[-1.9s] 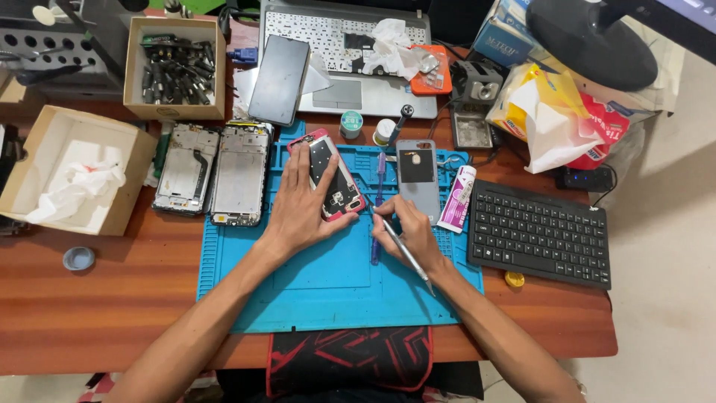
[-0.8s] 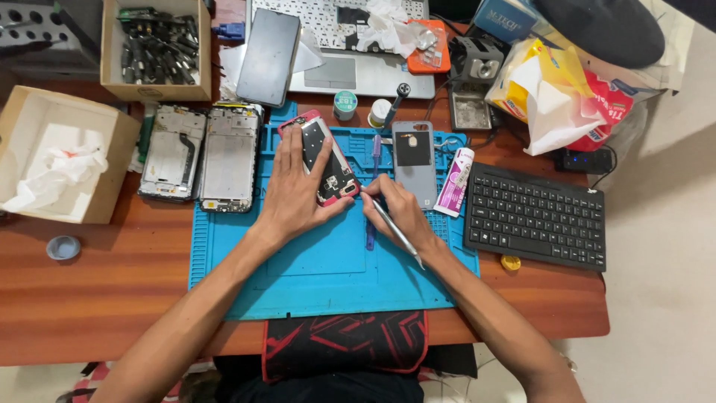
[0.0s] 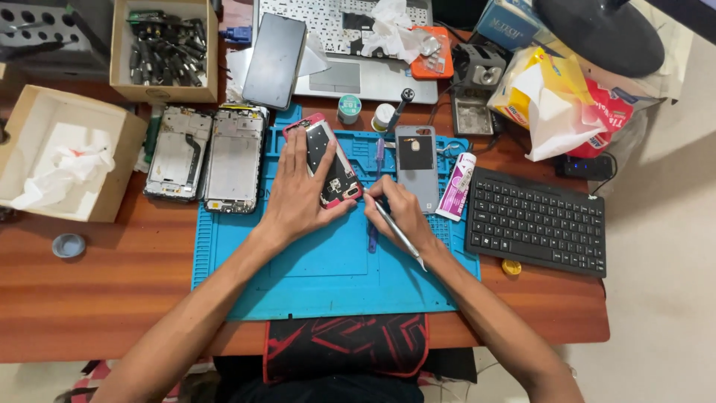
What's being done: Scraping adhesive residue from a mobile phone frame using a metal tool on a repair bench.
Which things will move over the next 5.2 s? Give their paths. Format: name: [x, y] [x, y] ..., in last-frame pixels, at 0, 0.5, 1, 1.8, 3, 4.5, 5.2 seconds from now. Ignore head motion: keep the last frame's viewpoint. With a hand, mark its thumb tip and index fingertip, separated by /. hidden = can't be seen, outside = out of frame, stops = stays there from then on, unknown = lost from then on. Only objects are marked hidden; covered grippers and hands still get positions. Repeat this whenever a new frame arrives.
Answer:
left hand: [355, 203]/[335, 142] [355, 203]/[334, 141] [355, 204]/[335, 141] [356, 204]/[335, 141] [357, 203]/[336, 139] [358, 203]/[326, 127] [352, 207]/[326, 128]

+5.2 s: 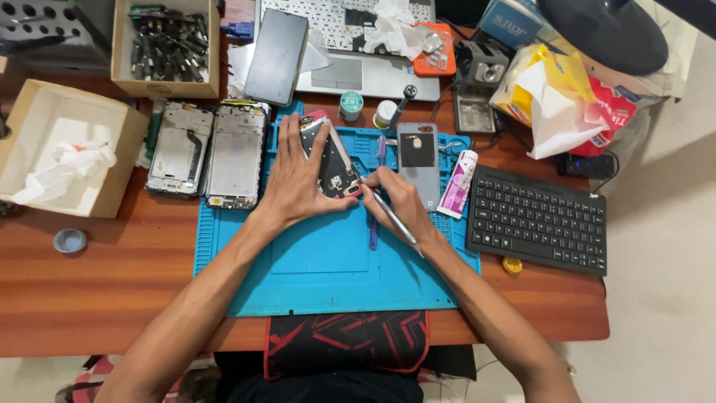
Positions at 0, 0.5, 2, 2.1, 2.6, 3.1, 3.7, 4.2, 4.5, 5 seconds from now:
red phone with open back: [326, 158] [329, 159] [340, 173] [339, 174] [339, 174] [339, 175] [339, 175] [341, 175] [334, 173] [334, 174]
metal scraping knife: [393, 217] [400, 229] [398, 231] [401, 235] [404, 227] [388, 213] [383, 205] [378, 193] [388, 201] [392, 188]
left hand: [354, 204]/[329, 124] [355, 207]/[329, 127] [362, 225]/[341, 141] [363, 226]/[343, 141] [362, 226]/[342, 141] [362, 225]/[337, 144] [361, 225]/[335, 144] [364, 226]/[335, 146] [371, 221]/[349, 177] [365, 193]/[354, 151]
right hand: [358, 185]/[365, 188] [365, 196]/[372, 199] [365, 195]/[373, 198] [368, 201]/[377, 205] [371, 196]/[378, 199] [360, 182]/[367, 184] [355, 173]/[362, 176] [350, 162]/[356, 163] [361, 170]/[366, 170] [368, 160]/[372, 157]

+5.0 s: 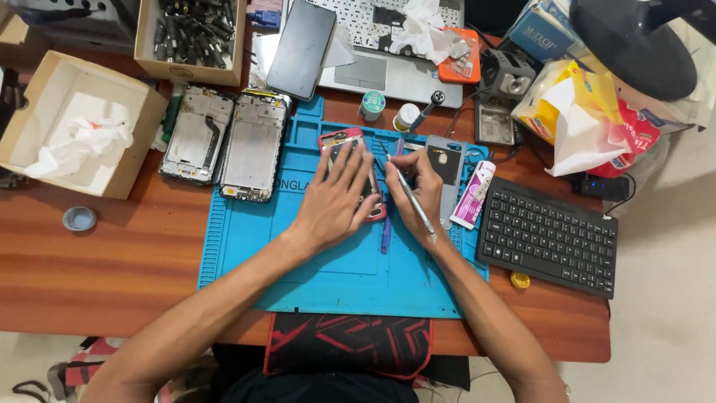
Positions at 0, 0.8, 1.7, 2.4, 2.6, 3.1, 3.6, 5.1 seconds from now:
red phone with open back: [351, 176] [356, 181] [353, 201] [343, 216] stops
metal scraping knife: [409, 195] [404, 198] [405, 195] [430, 153] [428, 154] [423, 156] [425, 154] [418, 175]
left hand: [381, 198]/[374, 153] [348, 167]/[305, 111] [359, 180]/[364, 152] [361, 204]/[362, 195] stops
right hand: [387, 164]/[391, 162] [384, 171]/[377, 164] [388, 174]/[390, 160] [406, 157]/[397, 155] [399, 163]/[390, 159] [393, 166]/[384, 162] [393, 164]/[385, 161] [382, 179]/[377, 173]

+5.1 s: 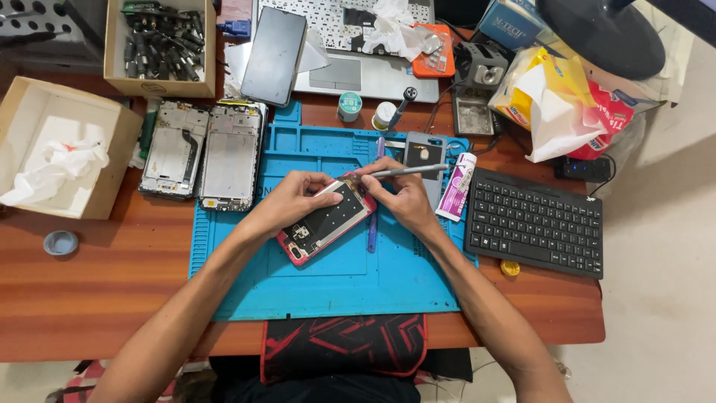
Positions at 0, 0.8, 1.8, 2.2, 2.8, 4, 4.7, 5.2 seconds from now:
red phone with open back: [326, 221] [326, 217] [328, 225] [329, 226] [330, 225] [341, 233] [342, 230] [340, 214]
metal scraping knife: [399, 171] [396, 199] [373, 219] [374, 215] [393, 201] [375, 221] [387, 210] [418, 188]
left hand: [342, 201]/[344, 195] [342, 202]/[344, 191] [337, 201]/[353, 193] [332, 196]/[356, 198] [339, 206]/[360, 197] [346, 211]/[362, 192] [347, 212]/[362, 196] [340, 203]/[354, 182]
right hand: [364, 178]/[359, 173] [373, 176]/[378, 158] [357, 179]/[363, 186] [362, 183]/[368, 193] [370, 176]/[373, 180] [365, 187]/[367, 190] [370, 188]/[368, 187] [400, 157]/[394, 176]

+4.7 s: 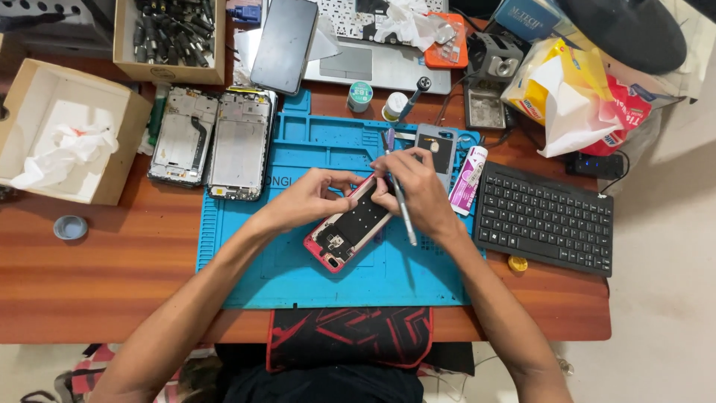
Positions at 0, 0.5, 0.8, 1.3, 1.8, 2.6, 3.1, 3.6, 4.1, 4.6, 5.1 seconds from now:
red phone with open back: [352, 222] [352, 205] [311, 178] [309, 173] [334, 145] stops
metal scraping knife: [401, 203] [433, 181] [409, 191] [350, 206] stops
left hand: [358, 204]/[374, 188] [351, 194]/[366, 173] [304, 139]/[359, 147] [280, 123]/[352, 144] [314, 143]/[305, 123] [321, 146]/[307, 118] [320, 147]/[303, 114] [337, 161]/[333, 144] [342, 166]/[347, 151] stops
right hand: [381, 180]/[380, 179] [413, 149]/[406, 169] [388, 159]/[387, 137] [389, 169]/[365, 143] [380, 184]/[358, 167] [378, 170]/[372, 182] [378, 170]/[368, 172] [383, 167]/[370, 160] [383, 164]/[372, 155] stops

